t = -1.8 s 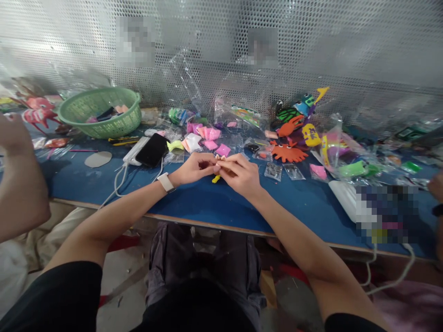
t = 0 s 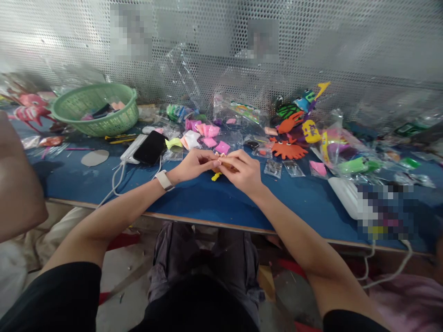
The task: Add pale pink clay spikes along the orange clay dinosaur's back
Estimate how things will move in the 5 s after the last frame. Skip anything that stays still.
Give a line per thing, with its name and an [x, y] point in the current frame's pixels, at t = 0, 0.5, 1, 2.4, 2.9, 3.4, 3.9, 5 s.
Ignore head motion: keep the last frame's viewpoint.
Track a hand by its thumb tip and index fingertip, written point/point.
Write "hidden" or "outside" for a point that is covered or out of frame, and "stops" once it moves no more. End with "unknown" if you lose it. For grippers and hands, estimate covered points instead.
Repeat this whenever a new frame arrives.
small pale pink clay spike: [219, 160] [220, 158] [219, 158] [220, 158] [257, 42] [239, 70] [238, 82] [233, 90]
left hand: [223, 164]/[221, 167] [223, 163]/[220, 164] [224, 163]/[221, 166] [226, 161]/[222, 164] [263, 42]/[262, 34] [244, 75]/[244, 66] [235, 85]/[238, 83] [232, 91]/[233, 94]
right hand: [219, 162]/[218, 161] [221, 162]/[219, 159] [222, 161]/[219, 159] [223, 160]/[219, 157] [274, 42]/[286, 1] [241, 79]/[237, 71] [238, 85]/[234, 83] [231, 92]/[231, 91]

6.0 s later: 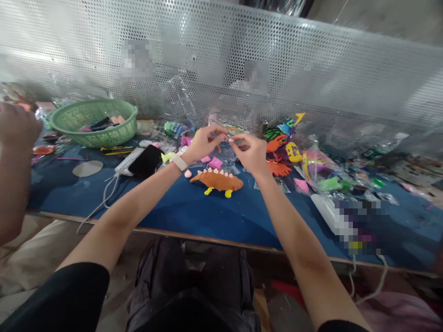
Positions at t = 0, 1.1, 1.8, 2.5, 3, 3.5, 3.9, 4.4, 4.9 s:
small pale pink clay spike: [230, 137] [222, 165] [222, 165] [222, 166] [223, 164] [222, 167] [223, 164] stops
left hand: [224, 137]/[226, 137] [223, 167]/[223, 166] [224, 168]/[225, 168] [224, 167]/[224, 169] [220, 161]/[224, 166] [220, 166]/[222, 169] [221, 162]/[222, 164] [220, 163]/[221, 161] [220, 162]/[221, 160]
right hand: [231, 142]/[230, 141] [223, 166]/[220, 165] [224, 167]/[219, 167] [223, 167]/[220, 166] [221, 167]/[223, 162] [220, 169]/[220, 164] [221, 166]/[221, 163] [223, 162]/[221, 159] [222, 162]/[222, 162]

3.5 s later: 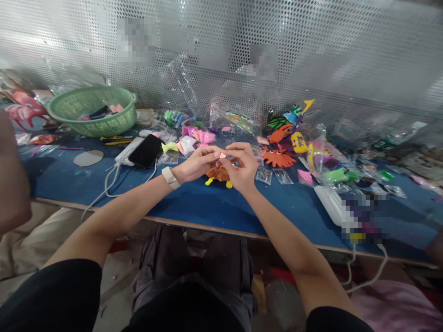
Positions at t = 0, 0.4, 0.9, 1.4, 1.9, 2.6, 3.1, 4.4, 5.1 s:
left hand: [221, 154]/[223, 158] [222, 150]/[223, 153] [221, 152]/[222, 150] [221, 151]/[222, 149] [221, 151]/[223, 149] [222, 152]/[223, 149] [222, 154]/[223, 152] stops

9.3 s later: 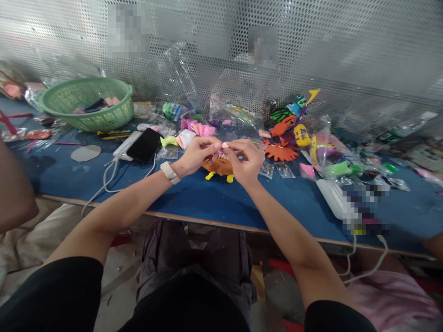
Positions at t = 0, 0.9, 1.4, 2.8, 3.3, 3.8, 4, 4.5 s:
small pale pink clay spike: [225, 145] [225, 145] [224, 145] [232, 142] [255, 145] [249, 154] stops
right hand: [225, 147]/[224, 146] [224, 148]/[225, 147] [224, 148]/[223, 147] [229, 145]/[230, 139] [252, 144]/[252, 143] [249, 154]/[247, 152] [245, 156]/[246, 154] [243, 157]/[245, 156]

